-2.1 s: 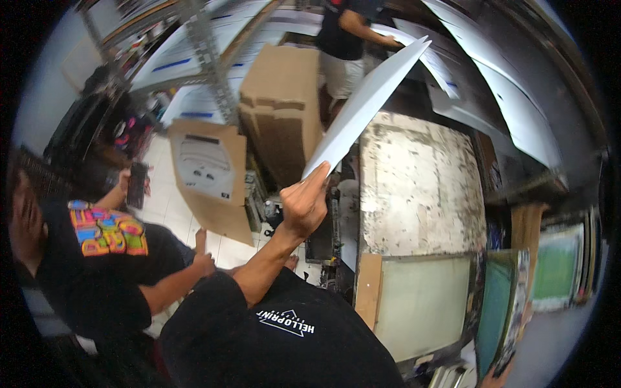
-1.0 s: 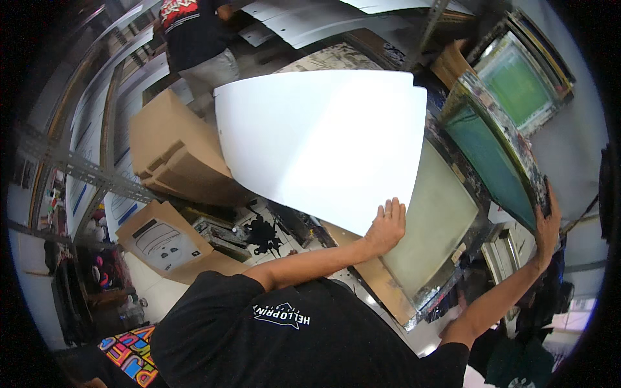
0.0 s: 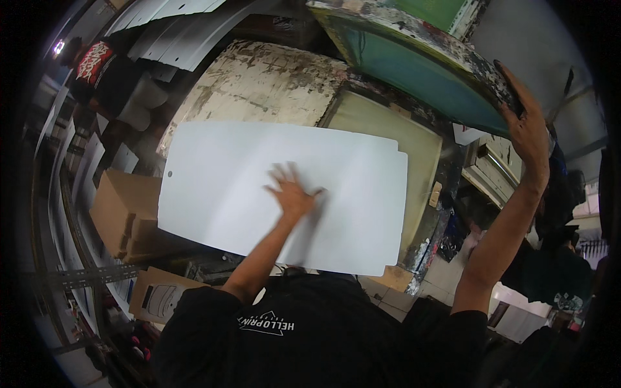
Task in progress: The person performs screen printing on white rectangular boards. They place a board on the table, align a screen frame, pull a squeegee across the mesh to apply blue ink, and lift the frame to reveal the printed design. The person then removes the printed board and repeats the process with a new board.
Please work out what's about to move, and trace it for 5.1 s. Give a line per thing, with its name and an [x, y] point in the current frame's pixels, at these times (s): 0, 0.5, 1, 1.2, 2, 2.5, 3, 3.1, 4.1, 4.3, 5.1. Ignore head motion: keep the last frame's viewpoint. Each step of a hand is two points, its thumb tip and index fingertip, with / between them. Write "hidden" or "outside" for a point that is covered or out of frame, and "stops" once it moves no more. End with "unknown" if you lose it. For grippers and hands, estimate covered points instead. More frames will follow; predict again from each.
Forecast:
white cardboard board: [283, 192] [305, 173] [316, 150] [317, 152] [321, 152] [274, 128] stops
screen printing frame with green mesh: [422, 68] [415, 61] [412, 58] [410, 59] [414, 63] [407, 110] [372, 157] [374, 159] [367, 161] [369, 162] [377, 160]
wooden squeegee: hidden hidden hidden hidden hidden [402, 88] [402, 88] [402, 88] [404, 96] [400, 106] [364, 213]
left hand: [325, 194]/[295, 167] [329, 166]/[301, 136] [340, 145]/[317, 113] [340, 145]/[318, 113] [351, 147]/[333, 118] [351, 132]/[339, 112] [312, 205]/[285, 181] [313, 209]/[283, 182] [305, 216]/[282, 196] [306, 215]/[283, 196] [310, 212]/[285, 188]
right hand: [503, 102]/[502, 68] [507, 103]/[503, 65] [508, 105]/[506, 68] [510, 103]/[507, 68] [505, 111]/[507, 74] [464, 177]/[472, 135] [390, 230]/[400, 201] [391, 213]/[402, 186] [403, 99]/[400, 87] [398, 111]/[395, 98] [373, 218]/[368, 196]

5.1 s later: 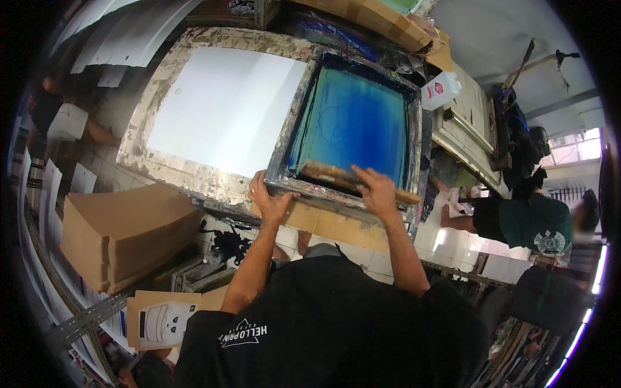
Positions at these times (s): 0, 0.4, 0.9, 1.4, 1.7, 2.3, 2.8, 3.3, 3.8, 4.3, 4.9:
white cardboard board: [244, 114] [244, 114] [244, 114] [244, 114] [244, 114] [244, 114] [305, 124] [265, 133] hidden hidden hidden
white cardboard board: hidden hidden hidden hidden hidden hidden hidden hidden hidden [132, 221] [119, 206]
screen printing frame with green mesh: [354, 131] [353, 130] [349, 133] [342, 140] [341, 140] [356, 127] [411, 66] [406, 50] [391, 53] [398, 52] [401, 54]
wooden squeegee: [359, 182] [353, 179] [354, 143] [360, 90] [375, 72] [385, 58] stops
left hand: [293, 192]/[264, 172] [290, 194]/[266, 174] [288, 199]/[267, 179] [288, 204]/[267, 183] [289, 202]/[264, 184] [293, 186]/[250, 163] [228, 141]/[230, 155] [181, 171]/[189, 169] [104, 215]/[86, 229] [114, 218]/[93, 223] [112, 210]/[109, 211]
right hand: [360, 187]/[354, 167] [352, 190]/[346, 160] [354, 157]/[355, 131] [363, 100]/[363, 77] [363, 79]/[365, 57] [390, 165]/[380, 125] [468, 95]/[465, 60] [474, 84]/[474, 50] [479, 76]/[478, 53] [484, 84]/[483, 60] [482, 88]/[481, 65]

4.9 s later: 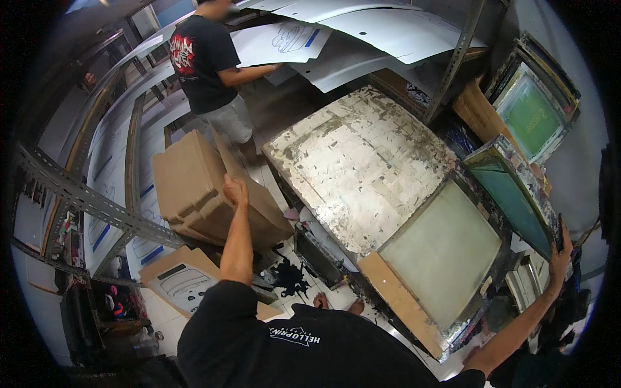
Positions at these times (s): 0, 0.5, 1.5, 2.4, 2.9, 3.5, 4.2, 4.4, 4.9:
white cardboard board: [238, 179] [244, 132] [363, 231] [397, 218] [401, 219] [385, 185] stops
screen printing frame with green mesh: [514, 199] [515, 197] [525, 195] [536, 194] [534, 199] [481, 239] [447, 241] [446, 242] [449, 246]
wooden squeegee: [507, 200] [507, 200] [507, 200] [507, 200] [507, 200] [507, 200] [489, 197] [490, 195] [477, 227]
left hand: [232, 178]/[228, 176] [240, 203]/[235, 182] [407, 264]/[407, 233] [431, 237]/[429, 205] [434, 237]/[432, 206] [427, 248]/[408, 202] [383, 268]/[380, 245] [383, 270]/[379, 246] [389, 268]/[380, 243]
right hand: [555, 242]/[561, 223] [558, 234]/[563, 214] [556, 231]/[564, 208] [561, 224]/[568, 202] [555, 231]/[564, 208] [470, 307]/[484, 285] [479, 200]/[486, 183] [482, 197]/[484, 185] [465, 230]/[467, 216]

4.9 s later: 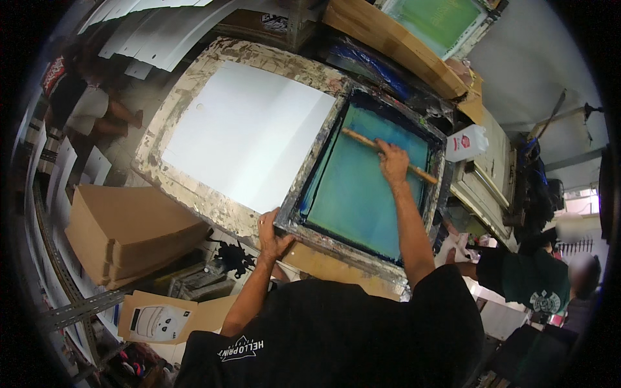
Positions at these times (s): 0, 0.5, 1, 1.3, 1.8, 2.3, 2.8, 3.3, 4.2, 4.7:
white cardboard board: [262, 141] [262, 141] [262, 141] [262, 141] [262, 141] [262, 141] [262, 141] [311, 160] [250, 171] [214, 141]
screen printing frame with green mesh: [364, 184] [371, 186] [368, 183] [361, 182] [356, 189] [364, 186] [376, 178] [448, 149] [448, 115] [437, 111]
wooden squeegee: [390, 156] [359, 250] [358, 233] [365, 208] [386, 146] [407, 116] [412, 120] hidden hidden hidden
left hand: [298, 234]/[278, 209] [299, 231]/[280, 205] [296, 230]/[281, 208] [294, 233]/[282, 211] [294, 238]/[281, 213] [290, 238]/[277, 216] [296, 227]/[270, 203] [248, 181]/[257, 187] [167, 203]/[175, 199] [118, 218]/[106, 222]
right hand: [382, 156]/[378, 140] [357, 241]/[352, 221] [358, 237]/[356, 208] [366, 216]/[370, 188] [387, 155]/[391, 127] [392, 118]/[400, 96] [387, 246]/[385, 200] [479, 178]/[492, 146] [502, 154]/[515, 117] [509, 155]/[522, 122]

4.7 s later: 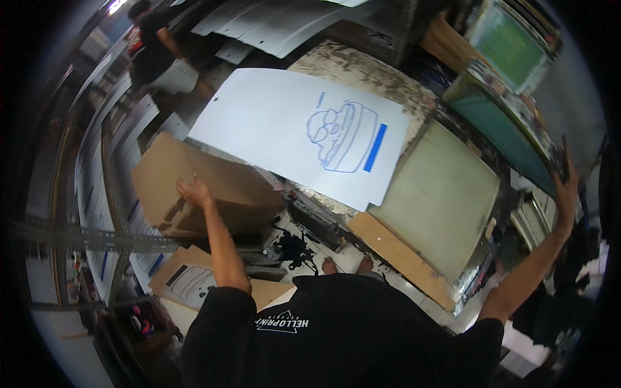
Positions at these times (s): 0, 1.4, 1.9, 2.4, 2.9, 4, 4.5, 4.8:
white cardboard board: hidden [229, 190] [216, 183] [200, 179] [201, 142] [352, 184] [379, 167] [383, 168]
screen printing frame with green mesh: [506, 131] [502, 135] [505, 130] [506, 126] [509, 119] [527, 129] [529, 126] [536, 130]
left hand: [194, 175]/[179, 176] [204, 180]/[188, 170] [207, 201]/[195, 197] [197, 222]/[185, 218] [242, 246]/[224, 233] [392, 196]/[385, 161] [421, 180]/[413, 146] [423, 179]/[417, 145]
right hand: [556, 170]/[565, 144] [552, 166]/[560, 144] [551, 159]/[559, 141] [552, 153]/[559, 131] [553, 153]/[559, 127] [552, 152]/[563, 126] stops

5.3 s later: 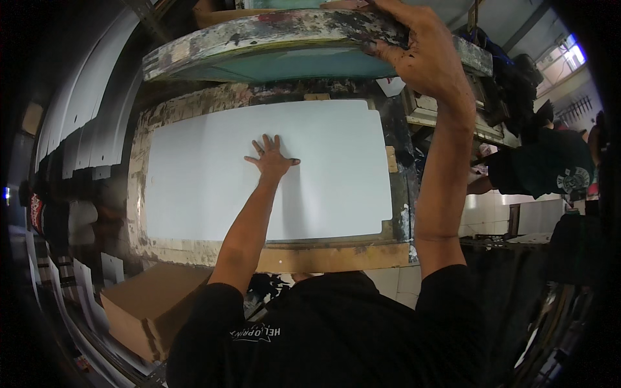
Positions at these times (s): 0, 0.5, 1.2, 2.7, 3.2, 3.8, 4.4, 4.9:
white cardboard board: [272, 171] [208, 183] stops
screen printing frame with green mesh: [312, 53] [305, 151] [310, 165] [315, 157] [311, 162] [308, 171] [312, 166] [294, 147]
wooden squeegee: hidden [292, 82] [307, 79] [315, 227] [313, 191] [306, 110] [305, 83] [279, 95]
left hand: [298, 162]/[275, 135] [260, 215]/[202, 197] [276, 245]/[248, 235] [280, 237]/[253, 226] [277, 243]/[256, 231] [277, 248]/[255, 236] [271, 247]/[249, 236] [233, 197]/[173, 189]
right hand: [372, 47]/outside [365, 215]/[365, 166] [311, 83]/[300, 63] [328, 216]/[312, 193] [330, 194]/[320, 168] [320, 115]/[309, 92] [308, 78]/[296, 58] [369, 190]/[337, 144]

